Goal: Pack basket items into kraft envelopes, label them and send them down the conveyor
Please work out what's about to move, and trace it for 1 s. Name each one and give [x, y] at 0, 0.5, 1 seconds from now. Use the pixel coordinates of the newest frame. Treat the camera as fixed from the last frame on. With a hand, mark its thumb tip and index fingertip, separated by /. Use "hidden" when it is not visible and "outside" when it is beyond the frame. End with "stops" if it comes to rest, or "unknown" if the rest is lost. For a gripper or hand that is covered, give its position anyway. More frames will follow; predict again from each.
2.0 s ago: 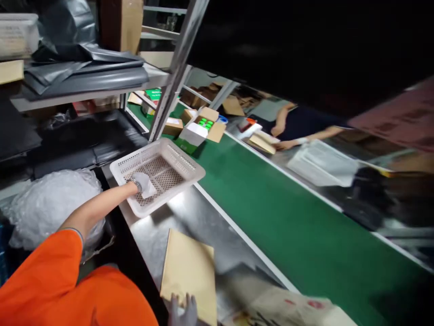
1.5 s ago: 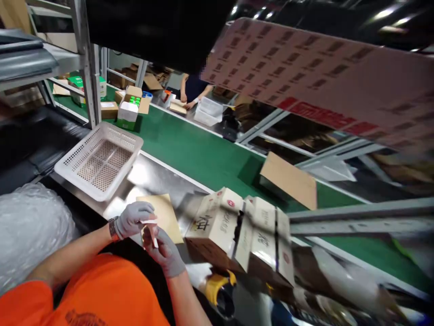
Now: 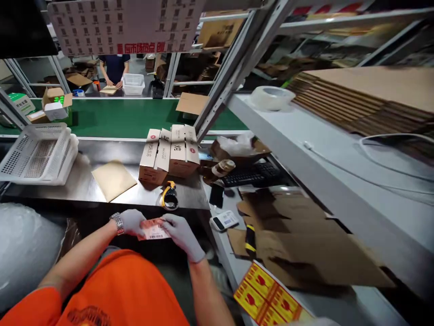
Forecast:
printed shipping label: [155, 229] [151, 205] [150, 206]
left hand: [146, 235]/[145, 224] [158, 216]/[155, 215] [157, 215]/[155, 214]

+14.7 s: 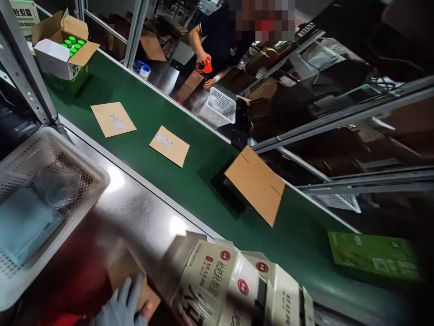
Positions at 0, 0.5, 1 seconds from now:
small brown cardboard box: [132, 283] [159, 322] [142, 293]
left hand: [136, 305]/[142, 279] [142, 308]/[140, 254] [136, 269]/[134, 248]

